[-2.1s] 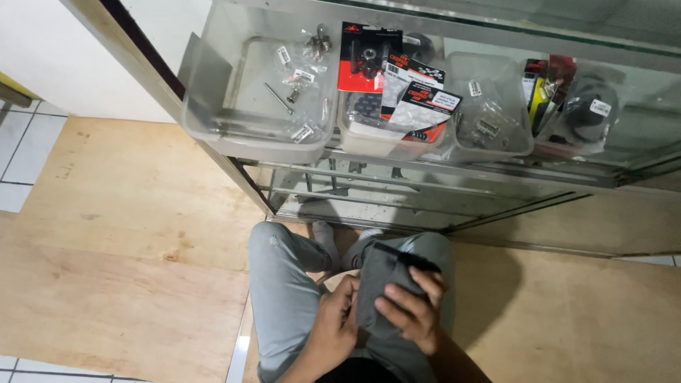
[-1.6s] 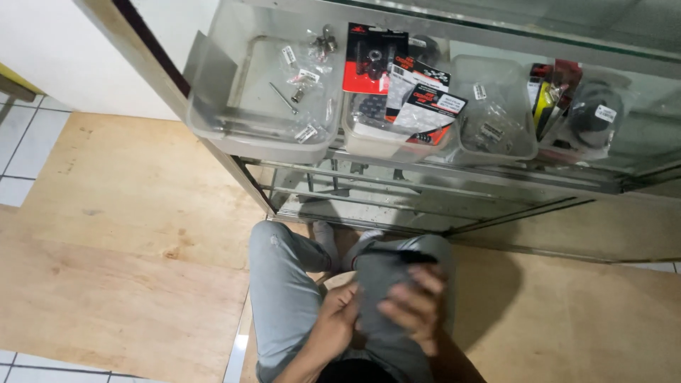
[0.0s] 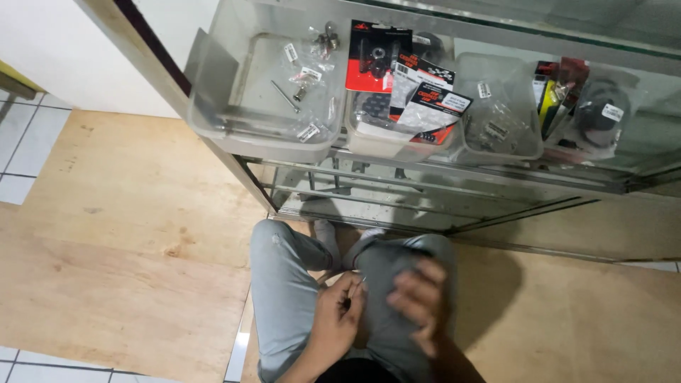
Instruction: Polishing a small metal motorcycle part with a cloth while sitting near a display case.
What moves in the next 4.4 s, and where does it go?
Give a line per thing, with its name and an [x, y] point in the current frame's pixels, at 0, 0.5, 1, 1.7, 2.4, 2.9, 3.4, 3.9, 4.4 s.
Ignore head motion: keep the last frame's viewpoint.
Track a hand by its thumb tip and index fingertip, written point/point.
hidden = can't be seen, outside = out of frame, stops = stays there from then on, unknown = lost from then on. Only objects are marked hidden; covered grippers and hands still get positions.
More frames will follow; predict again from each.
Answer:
dark grey cloth: [389, 293] [387, 296] [385, 292] [383, 299] [425, 236] [397, 260] [390, 255] [417, 227] [420, 229]
long silver bolt: [361, 282] hidden hidden hidden [365, 290] [361, 289] [375, 277] [376, 279] [375, 286]
left hand: [363, 285]/[366, 283] [358, 288]/[367, 303] [352, 284]/[361, 296] [362, 290]/[379, 293] [364, 295]/[367, 305] [384, 285]/[378, 279] [365, 289]/[364, 292] [357, 294]/[360, 312] [354, 293]/[347, 311]
right hand: [387, 323]/[387, 299] [391, 278]/[408, 268] [385, 306]/[396, 298] [381, 312]/[380, 305] [436, 239]/[437, 223] [387, 282]/[396, 255] [387, 263]/[393, 247] [417, 240]/[425, 228] [416, 241]/[424, 229]

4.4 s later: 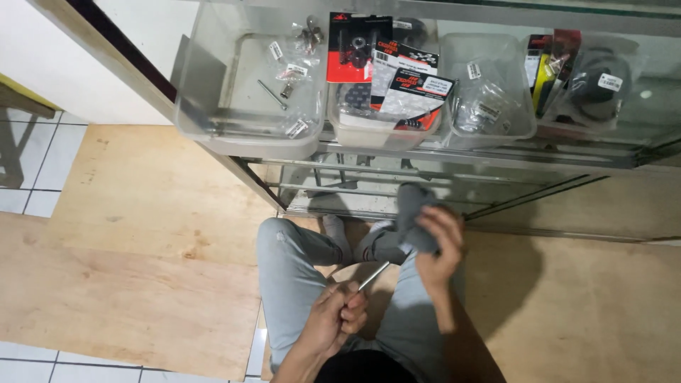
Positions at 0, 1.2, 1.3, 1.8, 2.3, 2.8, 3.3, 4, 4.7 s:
dark grey cloth: [416, 218] [397, 256] [369, 286] [370, 294] [393, 216] [383, 221] [383, 222] [395, 219] [396, 219]
long silver bolt: [372, 278] [366, 261] [370, 260] [394, 255] [425, 249] hidden hidden hidden hidden
left hand: [353, 286]/[346, 303] [359, 282]/[354, 284] [364, 288]/[357, 284] [344, 270]/[359, 283] [388, 259]/[401, 241] [469, 81]/[462, 86] [487, 91]/[467, 95] [246, 77]/[265, 71] [219, 164]/[243, 157]
right hand: [413, 231]/[420, 219] [383, 280]/[405, 255] [375, 306]/[378, 286] [383, 305]/[388, 295] [406, 230]/[402, 210] [382, 235]/[388, 213] [390, 229]/[389, 210] [402, 223]/[402, 204] [396, 221]/[401, 210]

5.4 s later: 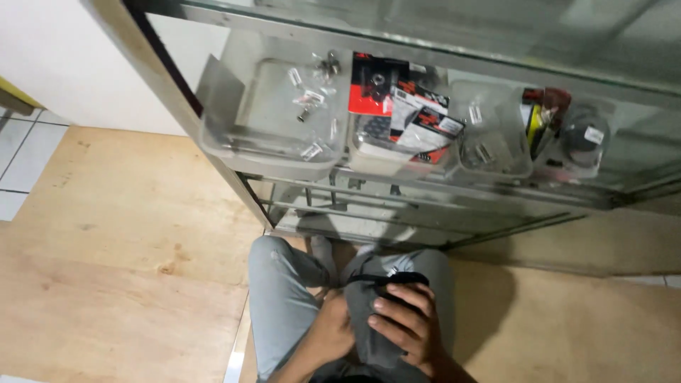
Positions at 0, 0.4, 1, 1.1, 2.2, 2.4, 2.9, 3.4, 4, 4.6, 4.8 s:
dark grey cloth: [375, 319] [442, 254] [428, 266] [377, 319] [372, 312] [399, 283] [383, 291] [388, 310] [391, 316] [396, 297] [422, 267]
slim silver bolt: hidden [382, 285] [372, 282] [372, 284] [372, 295] [372, 297] hidden hidden hidden [367, 319] [369, 297]
left hand: [375, 316]/[374, 306] [372, 299]/[384, 311] [359, 294]/[370, 310] [357, 304]/[369, 308] [380, 305]/[377, 308] [370, 307]/[373, 314] [367, 309]/[368, 315] [370, 323]/[369, 341] [370, 328]/[371, 340] [360, 317]/[364, 335] [357, 312]/[361, 324]
right hand: [382, 338]/[373, 317] [441, 271]/[448, 260] [434, 272]/[444, 260] [392, 332]/[385, 320] [377, 323]/[382, 300] [386, 283]/[408, 266] [372, 307]/[389, 286] [396, 324]/[392, 310] [397, 324]/[391, 315] [397, 306]/[402, 296] [423, 274]/[424, 260]

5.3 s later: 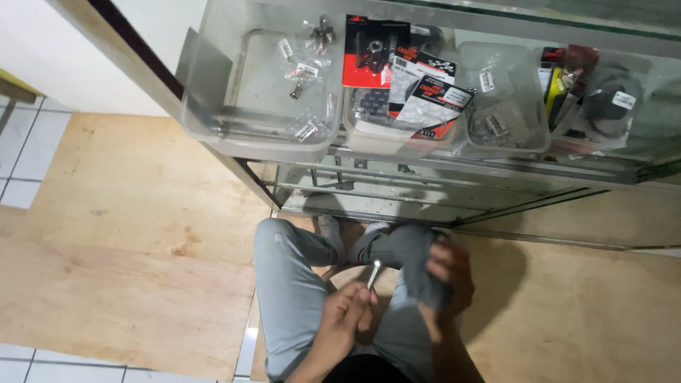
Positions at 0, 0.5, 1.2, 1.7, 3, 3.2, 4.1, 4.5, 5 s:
dark grey cloth: [421, 266] [405, 271] [384, 290] [398, 293] [433, 249] [378, 305] [405, 264] [416, 248] [395, 280]
slim silver bolt: [373, 276] [368, 274] hidden hidden [373, 284] [372, 283] [367, 277] [380, 296] [371, 293]
left hand: [365, 293]/[374, 303] [364, 290]/[361, 295] [365, 299]/[369, 307] [379, 303]/[382, 303] [361, 300]/[368, 315] [364, 298]/[373, 309] [357, 295]/[358, 298] [374, 311]/[371, 316] [365, 306]/[370, 312]
right hand: [408, 288]/[416, 261] [400, 293]/[409, 267] [385, 307]/[389, 290] [394, 306]/[398, 295] [410, 276]/[416, 261] [405, 327]/[395, 306] [406, 262]/[427, 254] [411, 250]/[426, 243] [389, 291]/[395, 277]

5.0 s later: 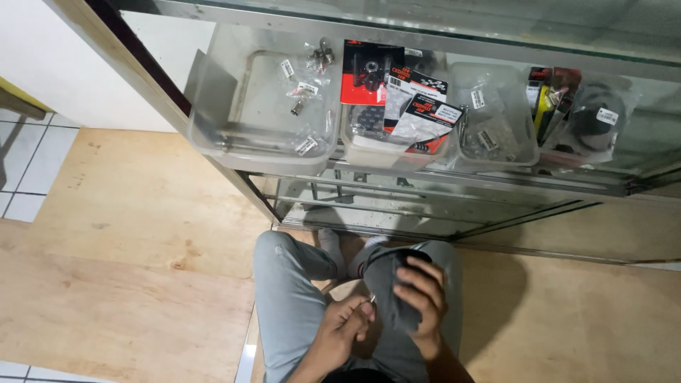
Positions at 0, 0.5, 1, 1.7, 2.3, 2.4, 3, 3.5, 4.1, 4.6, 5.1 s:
dark grey cloth: [394, 287] [397, 292] [396, 293] [414, 242] [423, 231] [402, 252] [396, 261] [397, 263] [412, 244] [426, 232] [413, 257]
slim silver bolt: [370, 301] hidden hidden [392, 252] [388, 228] hidden hidden hidden [391, 250] stops
left hand: [365, 314]/[369, 320] [374, 311]/[372, 327] [377, 298]/[371, 316] [389, 255]/[391, 267] [376, 237]/[382, 248] [376, 236]/[381, 246] [379, 259]/[377, 267] [382, 258]/[388, 260] [383, 254]/[386, 268] [384, 261]/[386, 273] [388, 257]/[390, 266]
right hand: [388, 298]/[394, 284] [380, 307]/[399, 291] [403, 300]/[400, 289] [408, 245]/[419, 233] [427, 238]/[433, 226] [389, 260]/[408, 248] [398, 263]/[403, 251] [399, 266]/[404, 254] [422, 254]/[421, 237] [429, 242]/[435, 227] [400, 261]/[419, 249]

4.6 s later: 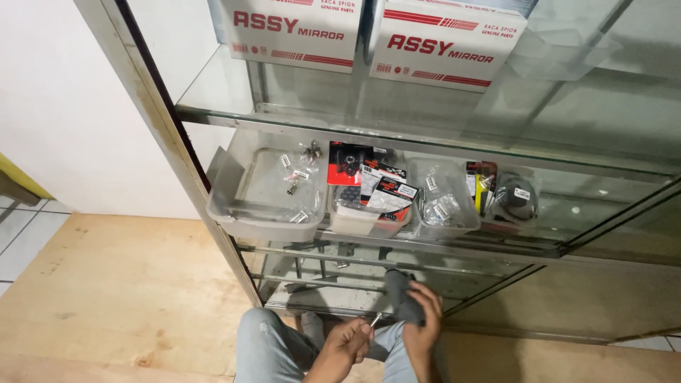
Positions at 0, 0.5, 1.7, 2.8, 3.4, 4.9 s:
dark grey cloth: [403, 297] [392, 319] [396, 307] [369, 342] [398, 319] [409, 305]
slim silver bolt: [375, 321] [372, 320] [358, 303] hidden [376, 326] [374, 325]
left hand: [367, 328]/[369, 341] [371, 324]/[373, 334] [354, 311]/[361, 321] [367, 331]/[367, 325] [375, 338]/[374, 350] [366, 336]/[369, 348]
right hand: [407, 307]/[410, 291] [382, 324]/[398, 310] [398, 320]/[403, 306] [374, 359]/[368, 348] [390, 322]/[402, 311] [408, 311]/[418, 301]

